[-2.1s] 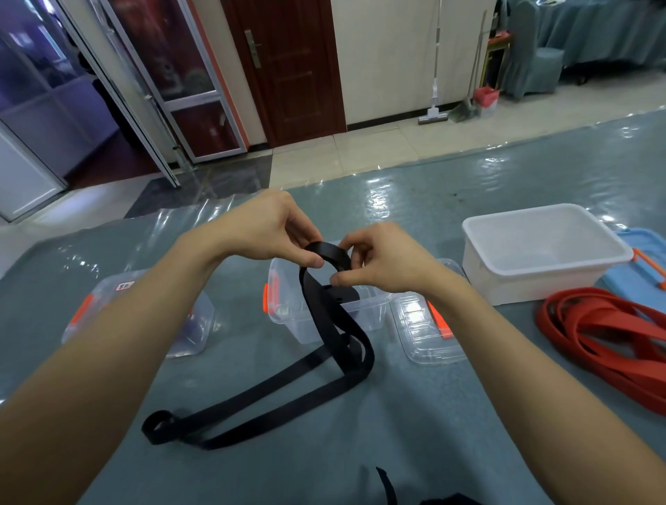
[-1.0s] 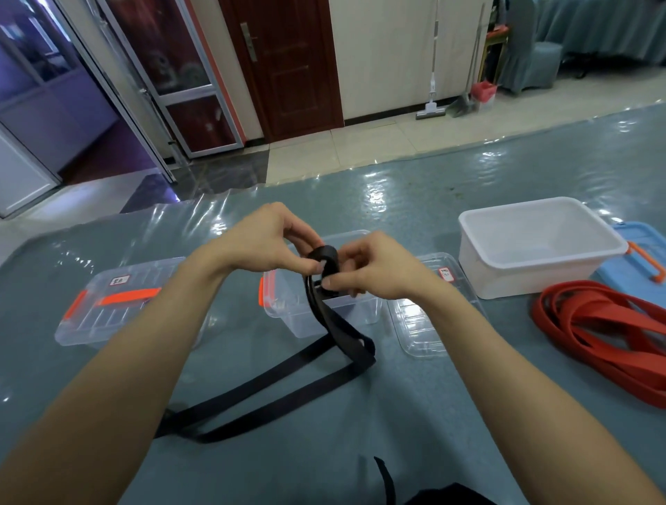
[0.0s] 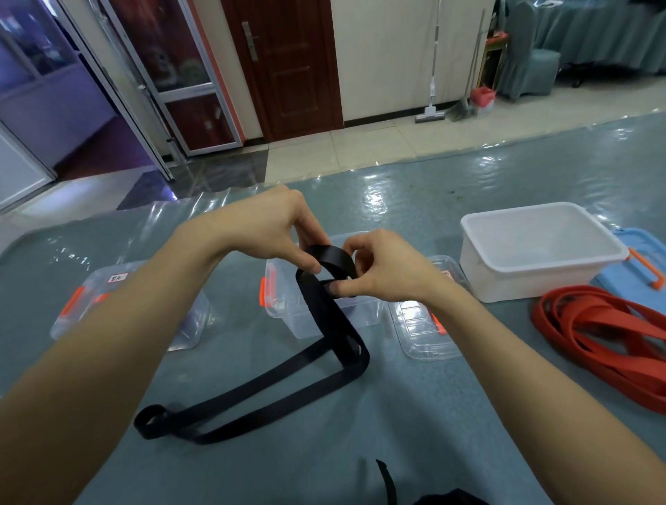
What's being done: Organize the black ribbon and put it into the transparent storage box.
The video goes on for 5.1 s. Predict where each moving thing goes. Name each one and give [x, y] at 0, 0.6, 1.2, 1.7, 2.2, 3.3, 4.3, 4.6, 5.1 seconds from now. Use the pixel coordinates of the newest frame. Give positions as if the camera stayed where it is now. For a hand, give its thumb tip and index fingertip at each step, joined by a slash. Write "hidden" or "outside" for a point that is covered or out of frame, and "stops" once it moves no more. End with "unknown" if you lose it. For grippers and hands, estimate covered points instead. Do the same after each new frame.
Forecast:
black ribbon: [333, 325] [348, 320] [337, 331] [340, 316] [333, 321] [325, 304] [314, 296] [301, 314] [305, 289]
left hand: [317, 266]/[330, 251] [326, 276]/[332, 250] [318, 278]/[328, 261] [332, 242]/[318, 230] [320, 271]/[319, 256] [325, 249]/[311, 231] [325, 249]/[312, 229] [317, 277]/[313, 254] [323, 256]/[303, 234]
right hand: [332, 287]/[346, 274] [344, 261]/[342, 254] [332, 285]/[336, 273] [337, 256]/[336, 247] [335, 282]/[339, 240] [343, 251]/[344, 233] [343, 246]/[343, 232] [326, 278]/[321, 257] [340, 251]/[335, 239]

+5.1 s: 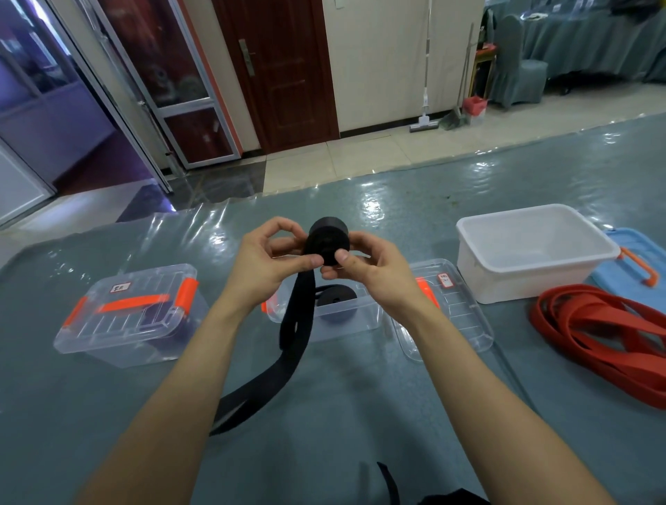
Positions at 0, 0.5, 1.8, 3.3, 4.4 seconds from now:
black ribbon: [306, 292] [306, 287] [296, 292] [307, 234] [233, 294]
left hand: [323, 258]/[303, 238] [318, 258]/[309, 237] [313, 278]/[317, 255] [303, 238]/[300, 208] [219, 288]/[226, 263]
right hand: [339, 253]/[334, 242] [336, 250]/[336, 243] [323, 276]/[324, 257] [332, 227]/[326, 219] [244, 289]/[251, 276]

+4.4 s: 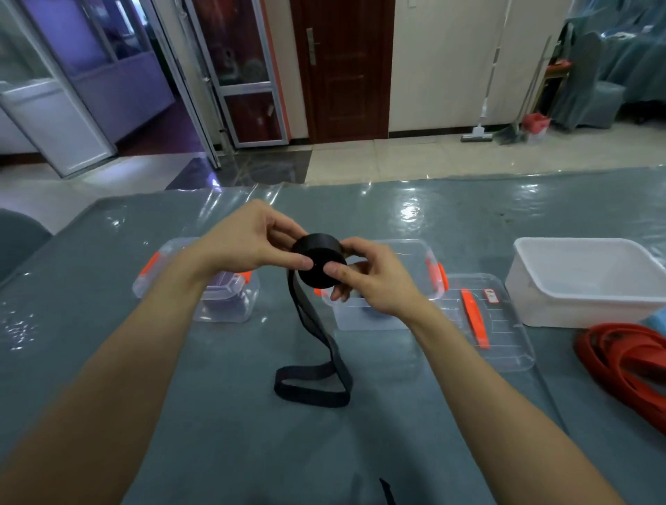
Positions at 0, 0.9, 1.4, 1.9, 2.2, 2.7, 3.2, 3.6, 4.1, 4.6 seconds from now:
black ribbon: [316, 271] [270, 247] [268, 258] [271, 258] [279, 240] [277, 243] [279, 239] [278, 265] [282, 244] [285, 241]
left hand: [309, 263]/[316, 243] [252, 253]/[259, 229] [259, 260]/[267, 239] [268, 263]/[273, 245] [263, 255]/[269, 231] [259, 253]/[266, 231] [261, 242]/[269, 222] [272, 267]/[277, 250] [269, 255]/[276, 236] [268, 241]/[274, 228]
right hand: [327, 268]/[331, 258] [293, 238]/[295, 229] [276, 256]/[284, 239] [279, 258]/[288, 237] [289, 240]/[297, 227] [290, 243]/[297, 232] [290, 241]/[297, 230] [279, 269]/[289, 241] [286, 252]/[293, 244] [292, 242]/[301, 239]

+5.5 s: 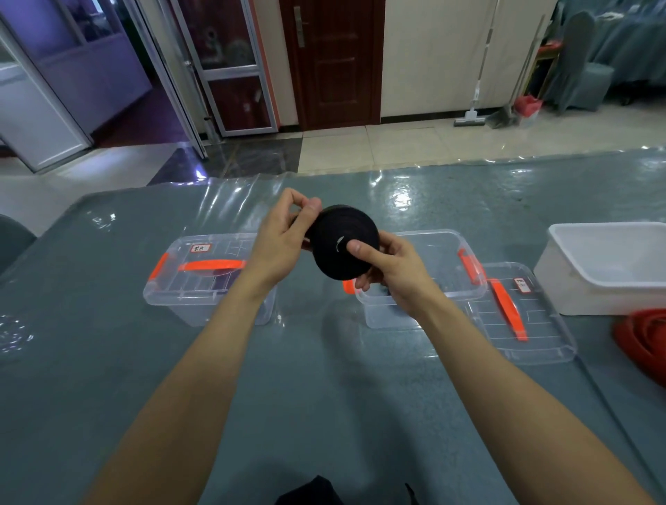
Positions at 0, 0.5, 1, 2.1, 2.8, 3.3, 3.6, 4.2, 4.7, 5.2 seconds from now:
black ribbon: [343, 243] [380, 248] [416, 237] [398, 286] [396, 286] [400, 281] stops
transparent lid with orange handle: [509, 310] [509, 310] [509, 310] [509, 310] [509, 310] [510, 310] [505, 313] [549, 364] [426, 226] [401, 266]
left hand: [318, 202]/[311, 217] [344, 226]/[351, 222] [399, 237]/[391, 234] [392, 293]/[379, 285] [393, 289]/[374, 275] [412, 310]/[424, 298] [389, 302]/[407, 298] [511, 284]/[504, 272] [376, 222]/[363, 217] [354, 273]/[337, 272]
right hand: [347, 245]/[349, 244] [386, 253]/[383, 254] [406, 250]/[431, 229] [396, 299]/[415, 273] [391, 305]/[416, 276] [507, 307]/[511, 305] [500, 308]/[515, 311] [542, 353]/[561, 369] [499, 244]/[523, 235] [460, 267]/[470, 256]

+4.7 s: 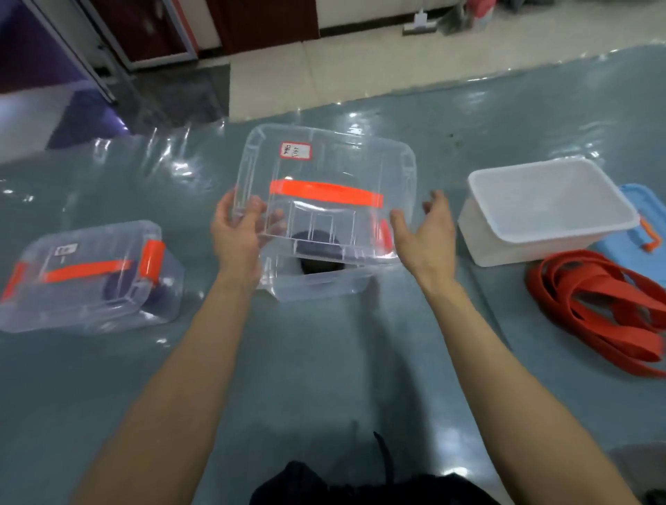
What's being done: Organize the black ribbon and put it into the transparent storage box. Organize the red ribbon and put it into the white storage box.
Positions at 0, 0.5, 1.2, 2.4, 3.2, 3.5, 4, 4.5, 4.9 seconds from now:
transparent lid with orange handle: [326, 194] [311, 237] [311, 236] [327, 231] stops
red ribbon: [601, 307] [601, 307] [601, 307] [601, 307] [558, 297] [567, 304] [542, 315] [533, 305] [558, 284]
left hand: [259, 201]/[244, 194] [257, 255]/[240, 254] [251, 250]/[251, 255] [336, 356]/[328, 339] [550, 339]/[535, 315] [593, 304]/[543, 291] [536, 289]/[533, 274] [502, 316]/[461, 277] [623, 199]/[624, 197]
right hand: [398, 213]/[427, 197] [370, 235]/[383, 219] [373, 230]/[385, 229] [431, 350]/[428, 330] [621, 363]/[633, 295] outside/[644, 301] [659, 314]/[630, 280] [661, 225]/[628, 208] outside

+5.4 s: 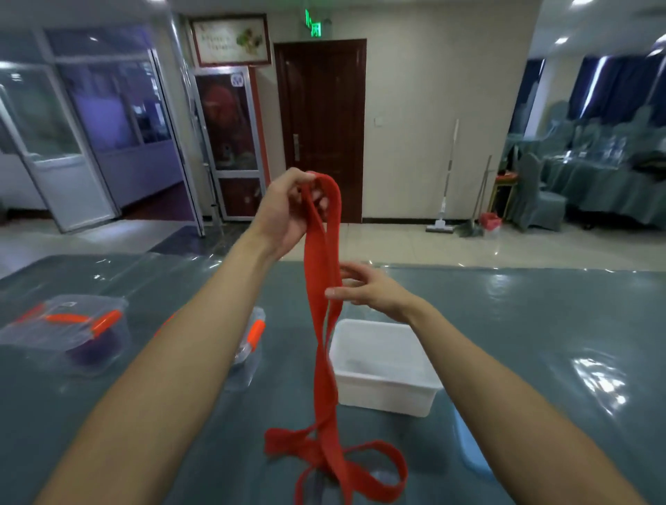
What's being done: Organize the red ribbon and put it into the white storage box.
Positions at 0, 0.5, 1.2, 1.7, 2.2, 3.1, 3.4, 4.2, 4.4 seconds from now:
red ribbon: [325, 354] [350, 301] [344, 378] [319, 363] [318, 293] [327, 401] [327, 391] [356, 405] [369, 384]
left hand: [315, 178]/[315, 188] [269, 138]/[273, 134] [337, 288]/[339, 283] [281, 273]/[282, 271] [230, 266]/[231, 260] [331, 365]/[335, 342] [322, 335]/[320, 320] [359, 320]/[359, 308] [380, 306]/[380, 276]
right hand: [328, 293]/[327, 268] [343, 296]/[345, 287] [358, 305]/[354, 287] [304, 344]/[313, 342] [325, 310]/[332, 311] [339, 348]/[323, 317] [348, 383]/[346, 368] [370, 295]/[347, 261] [378, 260]/[360, 225]

